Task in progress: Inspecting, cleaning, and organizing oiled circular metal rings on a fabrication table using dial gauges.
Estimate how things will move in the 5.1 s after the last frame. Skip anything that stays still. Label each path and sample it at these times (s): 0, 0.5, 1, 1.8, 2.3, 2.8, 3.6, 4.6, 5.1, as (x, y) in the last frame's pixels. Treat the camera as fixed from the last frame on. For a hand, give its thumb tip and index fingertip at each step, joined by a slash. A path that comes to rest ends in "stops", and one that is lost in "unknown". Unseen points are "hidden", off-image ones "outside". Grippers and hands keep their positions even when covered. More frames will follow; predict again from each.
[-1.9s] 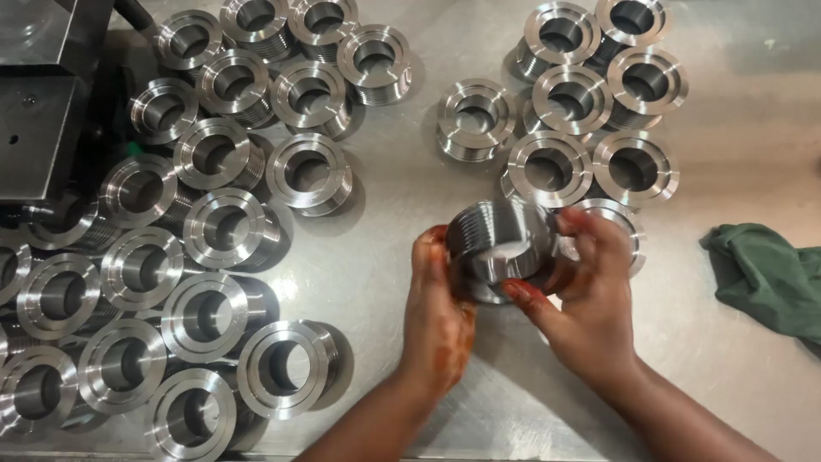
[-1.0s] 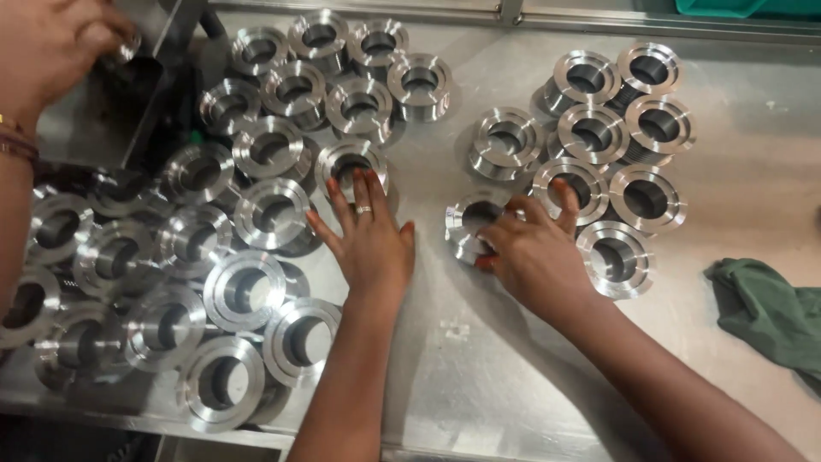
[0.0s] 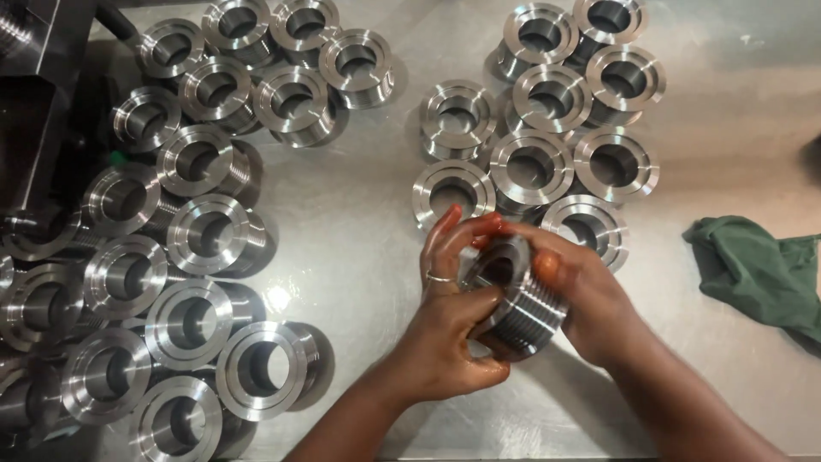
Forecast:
grooved steel ring: (453, 196) (453, 196) (453, 196) (453, 196) (453, 196) (453, 196) (443, 184) (537, 98) (529, 89)
grooved steel ring: (516, 298) (514, 296) (509, 295) (478, 310) (470, 296) (467, 299) (479, 271) (528, 176) (535, 171)
grooved steel ring: (540, 36) (540, 36) (540, 36) (540, 36) (540, 36) (540, 36) (540, 36) outside outside
grooved steel ring: (608, 18) (608, 18) (608, 18) (608, 18) (608, 18) (608, 18) (608, 18) outside outside
grooved steel ring: (550, 99) (550, 99) (550, 99) (550, 99) (550, 99) (550, 99) (550, 99) (593, 21) (580, 17)
grooved steel ring: (625, 78) (625, 78) (625, 78) (625, 78) (625, 78) (625, 78) (625, 78) (680, 40) (669, 44)
grooved steel ring: (458, 118) (458, 118) (458, 118) (458, 118) (458, 118) (458, 118) (458, 118) (514, 29) (503, 25)
grooved steel ring: (531, 167) (531, 167) (531, 167) (531, 167) (531, 167) (531, 167) (531, 167) (616, 90) (609, 80)
grooved steel ring: (614, 164) (614, 164) (614, 164) (614, 164) (614, 164) (614, 164) (614, 164) (702, 122) (702, 119)
grooved steel ring: (584, 235) (584, 235) (584, 235) (584, 235) (584, 235) (584, 235) (584, 235) (636, 162) (639, 162)
left hand: (507, 364)/(514, 322) (515, 361)/(515, 321) (514, 358)/(514, 308) (422, 255)/(485, 229) (522, 358)/(467, 240) (524, 358)/(452, 245) (448, 181)/(402, 133) (550, 88)/(506, 36) (342, 51)/(287, 6)
right hand: (550, 259)/(495, 237) (500, 321)/(512, 224) (532, 284)/(510, 224) (522, 383)/(522, 268) (580, 324)/(553, 266) (517, 326)/(486, 287) (480, 320)/(470, 272) (515, 221)/(545, 129) (544, 236)/(551, 147)

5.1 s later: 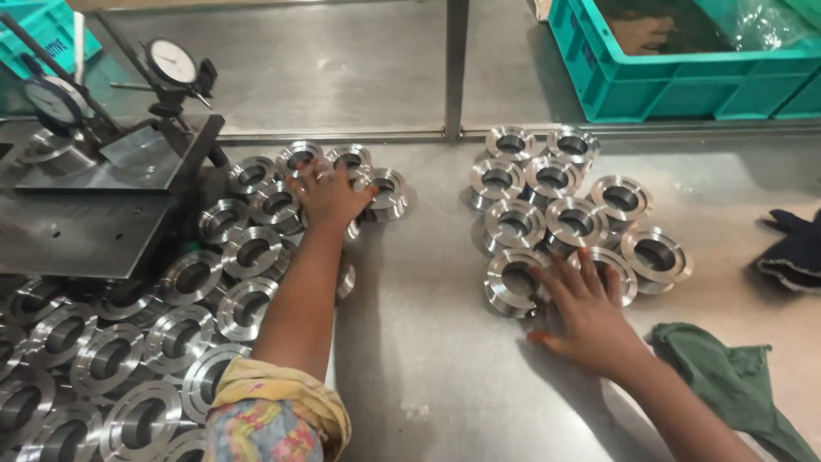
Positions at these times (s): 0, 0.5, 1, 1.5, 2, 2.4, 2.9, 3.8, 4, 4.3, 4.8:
grooved steel ring: (382, 193) (381, 201) (376, 284) (365, 319) (484, 327) (508, 357) (507, 364) (416, 308) (437, 255) (452, 227) (452, 227)
grooved steel ring: (348, 163) (348, 169) (370, 230) (371, 264) (371, 264) (371, 264) (371, 264) (371, 264) (367, 271) (389, 318) (493, 363)
grooved steel ring: hidden hidden hidden (298, 269) (310, 284) stops
grooved steel ring: (299, 162) (299, 166) (327, 204) (338, 231) stops
left hand: (375, 189)/(341, 160) (372, 199)/(345, 176) (365, 276)/(357, 237) (388, 336)/(356, 292) (499, 378)/(495, 332) (494, 405)/(499, 374) (507, 414)/(506, 365) (379, 288)/(413, 284) (395, 305)/(366, 275) (416, 335)/(394, 314) (499, 416)/(492, 386)
right hand: (533, 339)/(531, 263) (515, 374)/(518, 295) (496, 396)/(493, 317) (496, 370)/(496, 307) (458, 370)/(490, 269) (532, 321)/(497, 337) (540, 317)/(491, 345) (434, 350)/(428, 325) (456, 269)/(441, 263) (481, 282)/(469, 258) (476, 382)/(486, 300)

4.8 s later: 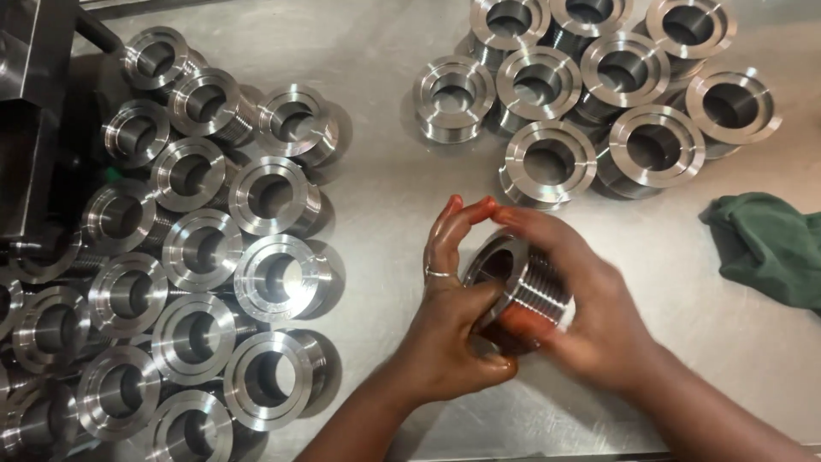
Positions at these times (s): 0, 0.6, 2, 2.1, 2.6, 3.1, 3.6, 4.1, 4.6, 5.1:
grooved steel ring: (517, 291) (541, 300) (449, 252) (464, 229) (465, 195) stops
grooved steel ring: (280, 278) (280, 278) (280, 278) (280, 278) (337, 284) (514, 265) (516, 279) (532, 283) (508, 251) (496, 283)
left hand: (525, 350)/(517, 319) (527, 364)/(520, 330) (399, 240)/(370, 194) (330, 217)/(303, 199) (375, 308)/(350, 306) (528, 321)/(521, 267) (532, 341)/(529, 288) (535, 348)/(532, 307) (489, 295)/(486, 214) (421, 242)/(467, 209)
right hand: (498, 322)/(511, 219) (575, 254)/(513, 219) (465, 305)/(464, 266) (470, 276)/(462, 251) (525, 246)/(535, 224) (484, 325)/(538, 192) (494, 325)/(514, 203) (539, 286)/(520, 201) (536, 285)/(547, 192) (520, 412)/(519, 309)

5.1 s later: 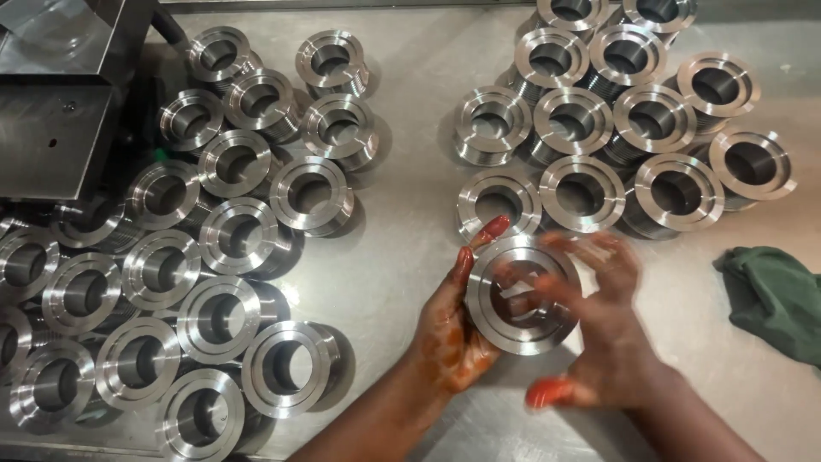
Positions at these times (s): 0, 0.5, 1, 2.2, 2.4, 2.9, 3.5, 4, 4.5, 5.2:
grooved steel ring: (522, 295) (552, 314) (729, 286) stops
grooved steel ring: (310, 195) (310, 195) (371, 248) (552, 319) (521, 285) (516, 316) (557, 311) (641, 273) stops
grooved steel ring: (339, 130) (339, 130) (339, 130) (339, 130) (339, 130) (339, 130) (339, 130) (346, 145) (414, 239) (564, 285)
left hand: (460, 247)/(502, 225) (417, 239)/(370, 191) (410, 259)/(376, 271) (552, 379)/(560, 335) (533, 329)/(530, 259) (454, 268)/(502, 247) (368, 208)/(335, 174) (396, 206)/(360, 153) (436, 245)/(422, 229) (551, 353)/(562, 317)
right hand: (541, 402)/(550, 307) (566, 378)/(572, 346) (553, 293)/(571, 261) (594, 273)/(536, 249) (555, 292)/(545, 241) (527, 383)/(558, 282) (541, 343)/(568, 330) (549, 294)/(564, 278) (589, 275)/(592, 246) (572, 284)/(562, 207)

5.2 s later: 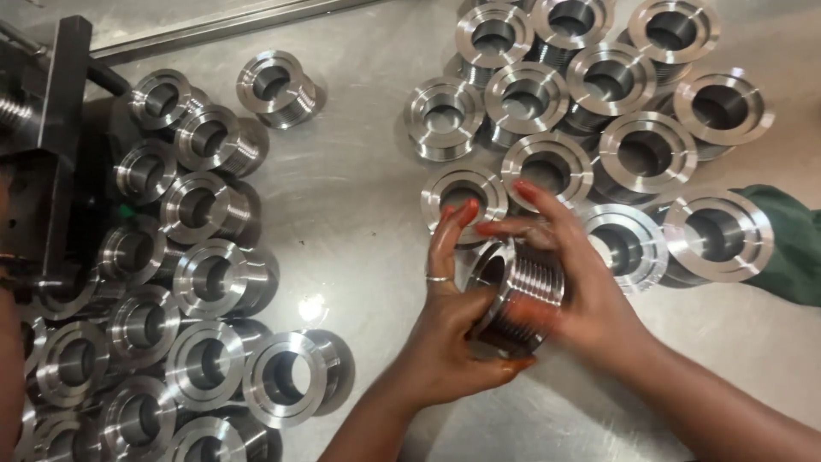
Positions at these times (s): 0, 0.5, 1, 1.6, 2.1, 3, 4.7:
grooved steel ring: (516, 295) (520, 303) (483, 263) (479, 319) (514, 330) hidden (445, 347)
grooved steel ring: (287, 377) (287, 377) (287, 377) (287, 377) (278, 386) (516, 294) (406, 282)
left hand: (523, 362)/(529, 321) (524, 368)/(529, 328) (469, 322)/(465, 223) (411, 273)/(466, 234) (322, 368)/(287, 370) (506, 354)/(512, 318) (380, 293)/(397, 246)
right hand: (521, 296)/(512, 195) (514, 341)/(521, 203) (506, 297)/(506, 203) outside/(482, 359) (524, 389)/(516, 355) (534, 246)/(475, 236) (468, 424)/(454, 307)

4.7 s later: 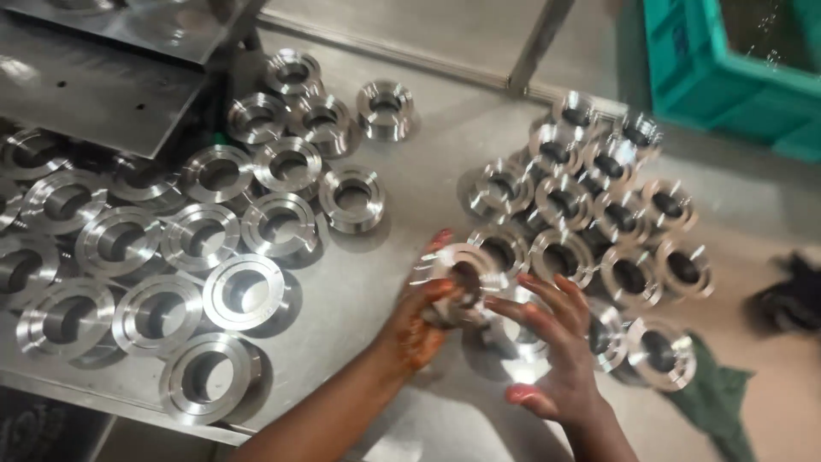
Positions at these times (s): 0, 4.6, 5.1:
right hand: (513, 387)/(534, 301) (610, 68)/(610, 57) (597, 72)/(597, 55)

